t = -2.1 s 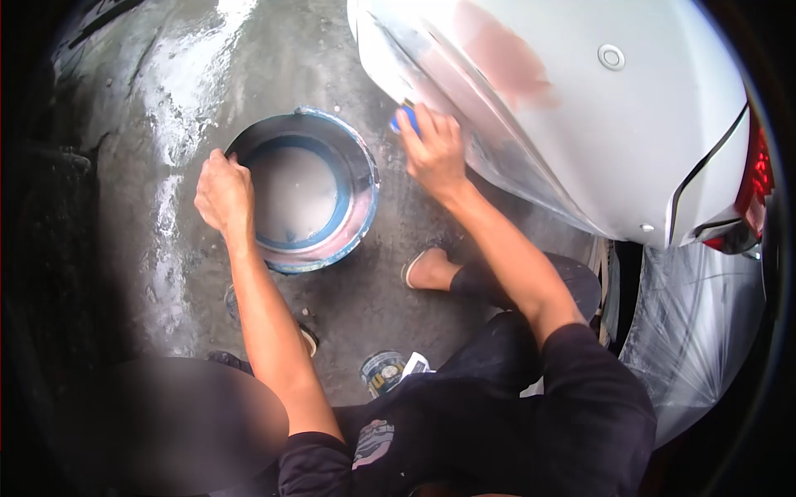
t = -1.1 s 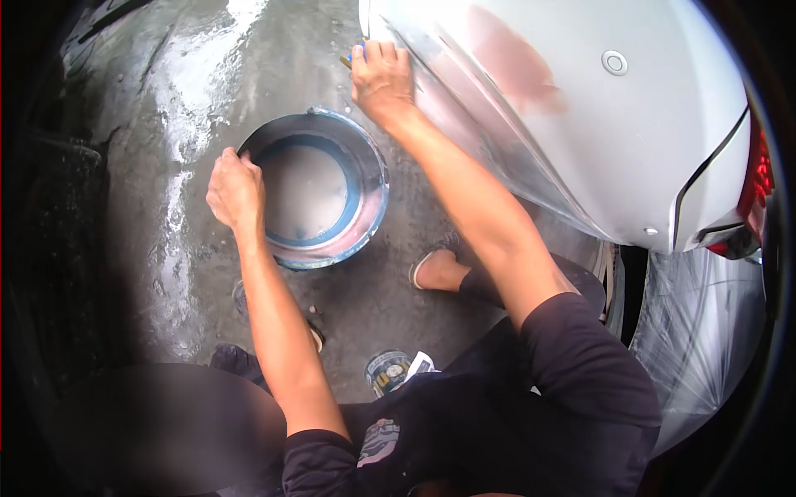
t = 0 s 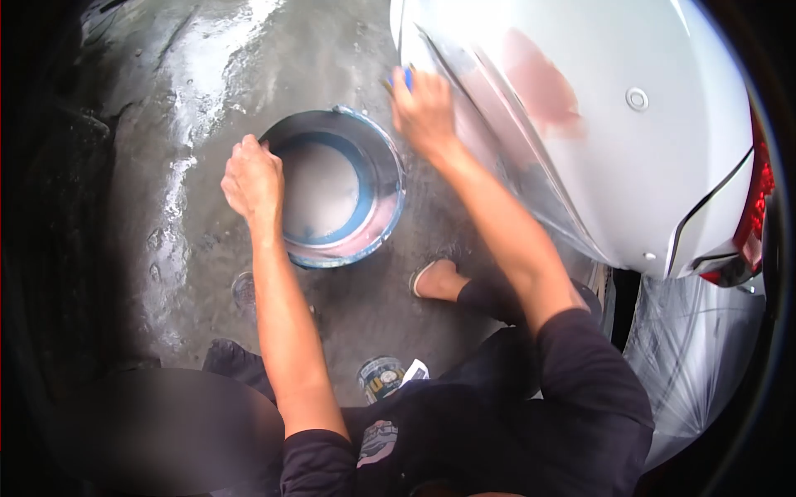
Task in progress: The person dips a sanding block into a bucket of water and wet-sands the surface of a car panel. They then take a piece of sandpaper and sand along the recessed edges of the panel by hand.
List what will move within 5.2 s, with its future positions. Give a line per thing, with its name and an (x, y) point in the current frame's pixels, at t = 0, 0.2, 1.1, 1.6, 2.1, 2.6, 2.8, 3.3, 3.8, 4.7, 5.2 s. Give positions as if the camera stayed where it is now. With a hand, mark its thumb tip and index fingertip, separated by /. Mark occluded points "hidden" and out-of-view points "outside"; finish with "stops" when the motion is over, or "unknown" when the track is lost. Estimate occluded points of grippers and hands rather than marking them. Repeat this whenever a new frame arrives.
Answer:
blue sanding block wrapped in sandpaper: (402, 81) (403, 81) (336, 167) (415, 88) (403, 82) (413, 94) (433, 119) (395, 72) (395, 73) (413, 100) (399, 72)
right hand: (399, 94)/(403, 77) (401, 94)/(401, 68) (347, 185)/(341, 173) (416, 108)/(410, 86) (412, 109)/(406, 83) (414, 114)/(412, 91) (426, 134)/(428, 107) (394, 96)/(398, 69) (395, 96)/(396, 70) (400, 105)/(409, 88) (392, 94)/(395, 68)

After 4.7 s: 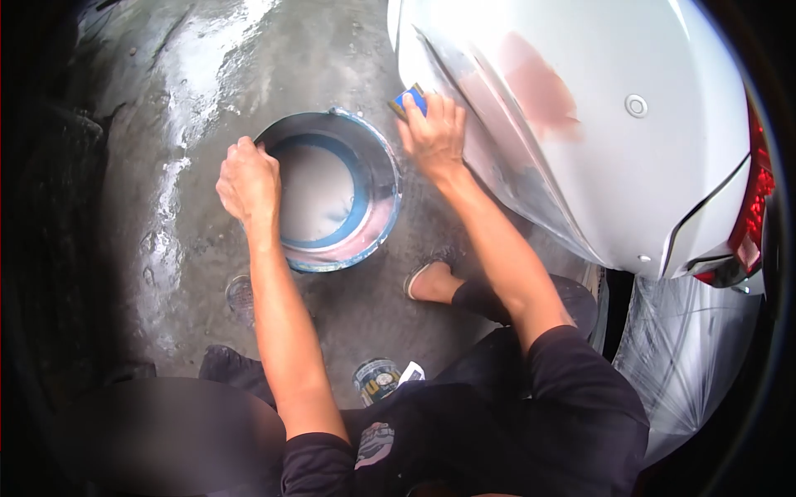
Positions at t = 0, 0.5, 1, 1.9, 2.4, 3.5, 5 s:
blue sanding block wrapped in sandpaper: (410, 103) (397, 74) (387, 47) (405, 79) (417, 108) (392, 72) (439, 132)
right hand: (397, 108)/(407, 90) (389, 96)/(393, 70) (388, 66)/(391, 51) (397, 88)/(400, 70) (404, 112)/(408, 92) (392, 83)/(394, 68) (434, 143)/(431, 121)

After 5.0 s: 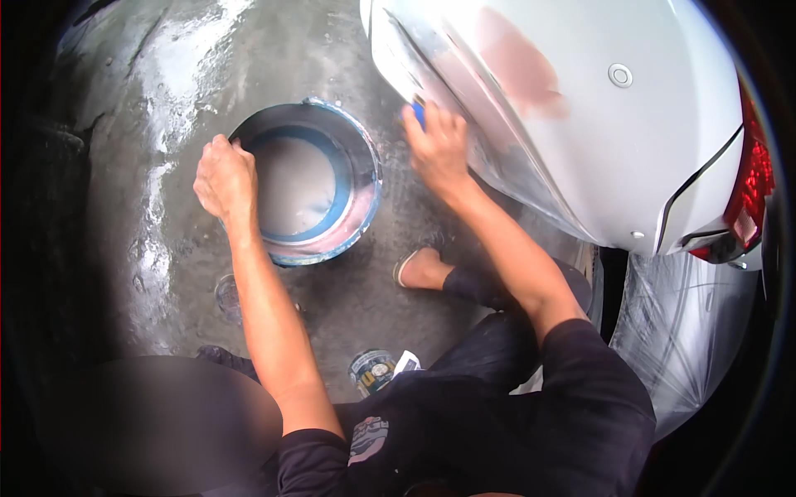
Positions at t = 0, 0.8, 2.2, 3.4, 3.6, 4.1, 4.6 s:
blue sanding block wrapped in sandpaper: (417, 114) (383, 77) (527, 213) (518, 206) (494, 193) (414, 89) (420, 96)
left hand: (234, 140)/(224, 146) (228, 131)/(214, 128) (430, 69)/(387, 49) (458, 130)/(439, 93) (456, 179)/(462, 149) (259, 112)/(253, 100) (250, 121)/(237, 120)
right hand: (412, 126)/(407, 104) (377, 80)/(375, 59) (528, 242)/(530, 211) (515, 230)/(521, 201) (486, 211)/(496, 185) (417, 109)/(423, 84) (419, 119)/(425, 92)

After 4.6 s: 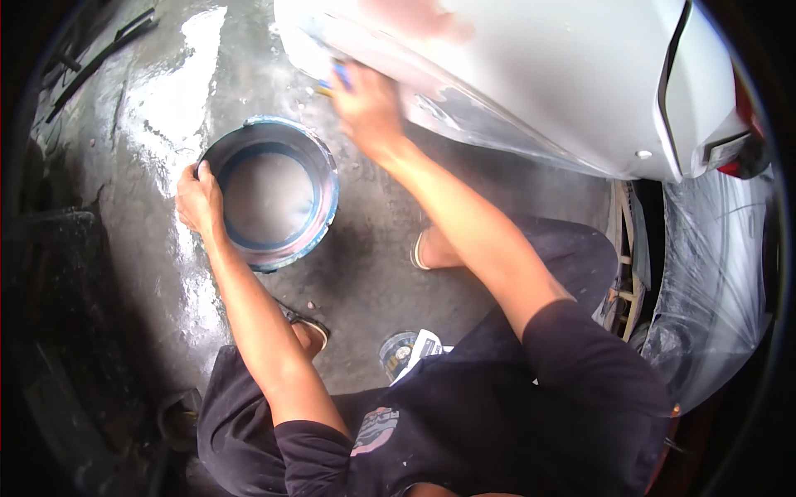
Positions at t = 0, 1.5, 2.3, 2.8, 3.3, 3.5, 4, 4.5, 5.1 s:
blue sanding block wrapped in sandpaper: (337, 78) (474, 179) (471, 179) (520, 191) (484, 174) (478, 178) (472, 171) (417, 210) (401, 197)
left hand: (204, 159)/(197, 160) (382, 105)/(376, 68) (427, 152)/(433, 111) (351, 77)/(328, 74) (332, 76)/(330, 67) (308, 70)/(310, 58) (435, 145)/(433, 131) (415, 201)/(406, 198) (418, 207)/(400, 187)
right hand: (348, 100)/(339, 73) (478, 203)/(477, 171) (473, 197)/(473, 164) (516, 206)/(518, 173) (484, 188)/(485, 159) (476, 191)/(477, 160) (486, 164)/(470, 149) (456, 213)/(469, 173) (426, 222)/(426, 187)

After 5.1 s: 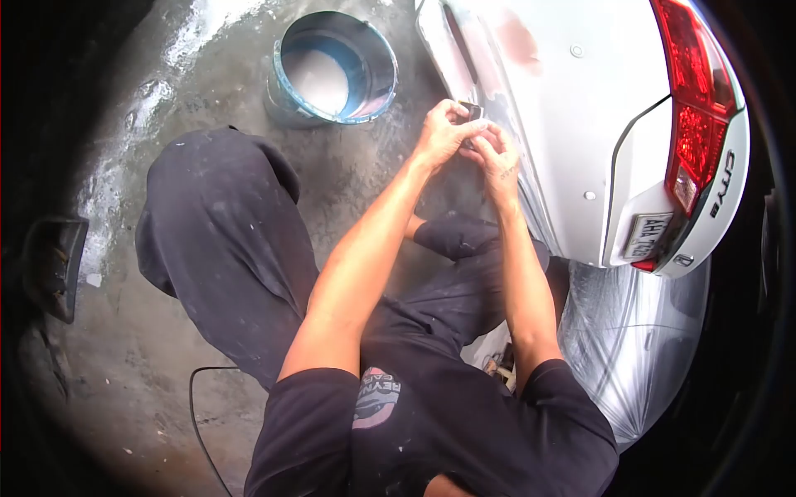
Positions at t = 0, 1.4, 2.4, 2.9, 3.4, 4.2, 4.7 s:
blue sanding block wrapped in sandpaper: (468, 114) (464, 59) (471, 82) (459, 48) (470, 79) (466, 68) (471, 81)
left hand: (482, 120)/(468, 111) (468, 62)/(470, 78) (471, 75)/(473, 88) (464, 54)/(466, 71) (468, 70)/(467, 82) (470, 70)/(469, 83) (470, 77)/(470, 90)
right hand: (477, 133)/(479, 121) (502, 170)/(499, 170) (502, 173)/(497, 174) stops

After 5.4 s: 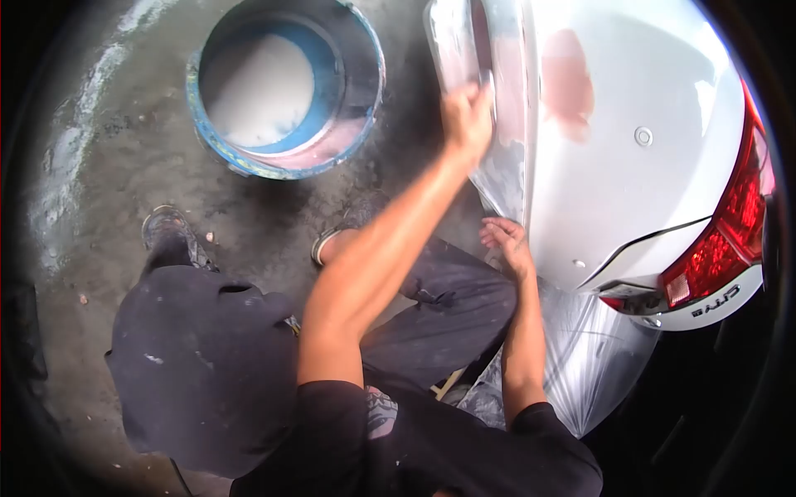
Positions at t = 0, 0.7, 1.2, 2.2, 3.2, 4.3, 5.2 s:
blue sanding block wrapped in sandpaper: (486, 83) (485, 73) (486, 114) (487, 109) (487, 122) (487, 94) (489, 138)
left hand: (490, 92)/(489, 112) (487, 84)/(483, 105) (489, 99)/(485, 120) (488, 103)/(486, 116) (486, 119)/(487, 118) (486, 102)/(481, 120) (493, 130)/(489, 128)

